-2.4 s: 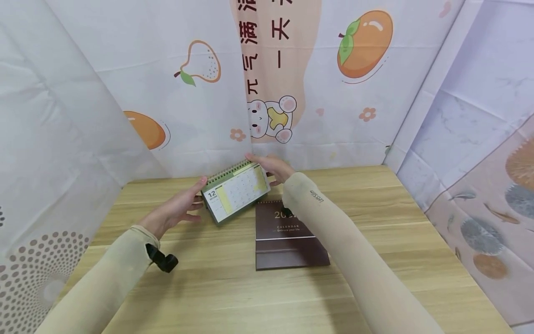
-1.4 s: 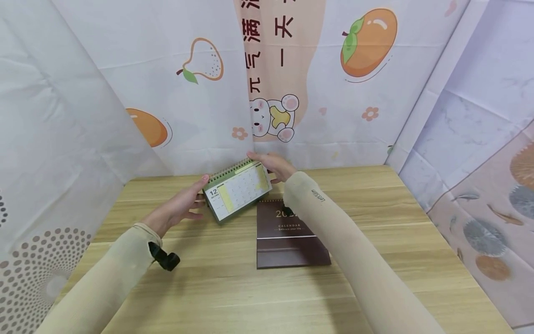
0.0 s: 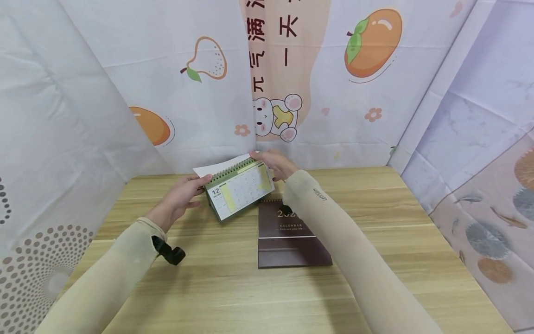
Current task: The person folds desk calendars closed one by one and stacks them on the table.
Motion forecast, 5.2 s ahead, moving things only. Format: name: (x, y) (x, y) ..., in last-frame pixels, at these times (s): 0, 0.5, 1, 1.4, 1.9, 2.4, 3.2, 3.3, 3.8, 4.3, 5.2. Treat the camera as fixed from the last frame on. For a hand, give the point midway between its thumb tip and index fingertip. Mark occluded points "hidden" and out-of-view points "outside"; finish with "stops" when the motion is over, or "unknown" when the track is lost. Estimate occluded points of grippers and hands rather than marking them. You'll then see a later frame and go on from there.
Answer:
right hand: (248, 158) (247, 159) (247, 158) (247, 157) (248, 155) (246, 154) (246, 152) (246, 152) (247, 151) (247, 151) (251, 145)

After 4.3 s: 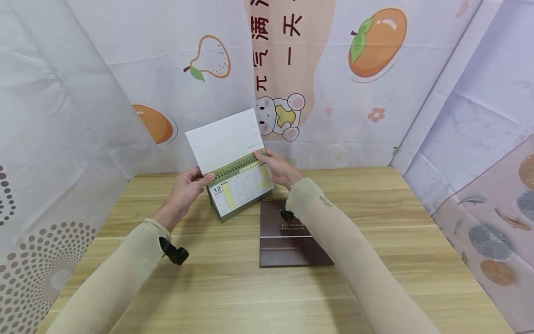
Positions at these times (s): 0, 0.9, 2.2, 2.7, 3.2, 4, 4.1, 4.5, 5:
left hand: (210, 173) (209, 173) (205, 173) (211, 187) (212, 194) (214, 201) stops
right hand: (249, 150) (254, 144) (273, 141) (273, 147) (271, 160) (273, 171) stops

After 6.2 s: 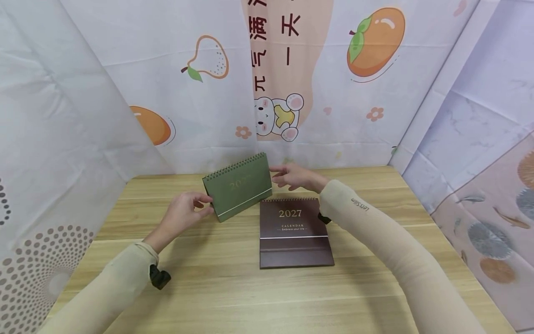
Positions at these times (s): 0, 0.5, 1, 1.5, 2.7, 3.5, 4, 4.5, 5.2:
green desk calendar: (239, 186) (238, 187) (238, 187) (238, 187) (238, 186) (238, 183) (248, 176) (266, 179) (283, 185)
left hand: (208, 207) (209, 203) (212, 208) (213, 208) (216, 222) (215, 219) (220, 210) (234, 210) (248, 216)
right hand: (268, 174) (264, 173) (261, 173) (262, 176) (266, 191) (266, 190) (278, 189) (298, 197) (318, 208)

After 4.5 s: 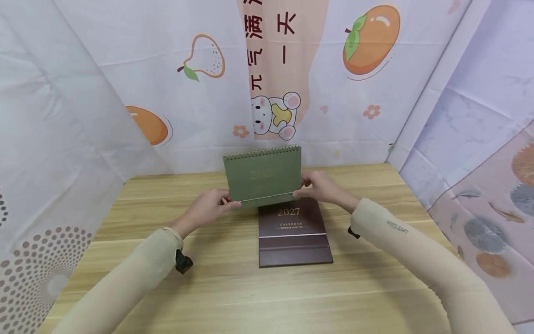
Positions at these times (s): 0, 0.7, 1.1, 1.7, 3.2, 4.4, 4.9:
green desk calendar: (264, 177) (281, 183) (278, 182) (276, 178) (275, 181) (273, 193) (273, 196)
left hand: (232, 209) (246, 214) (242, 215) (239, 209) (240, 196) (235, 191) (235, 194)
right hand: (296, 195) (315, 205) (314, 205) (314, 201) (307, 184) stops

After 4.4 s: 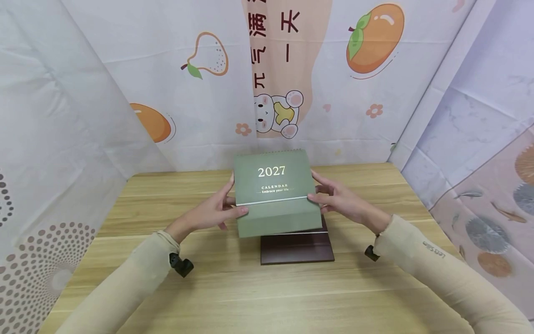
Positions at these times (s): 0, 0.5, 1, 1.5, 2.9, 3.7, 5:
green desk calendar: (275, 191) (275, 194) (280, 195) (285, 201) (291, 221) (294, 226) (294, 226)
left hand: (238, 189) (238, 191) (242, 193) (247, 199) (262, 218) (265, 226) (264, 228)
right hand: (309, 183) (307, 185) (311, 187) (315, 192) (318, 212) (319, 218) (318, 220)

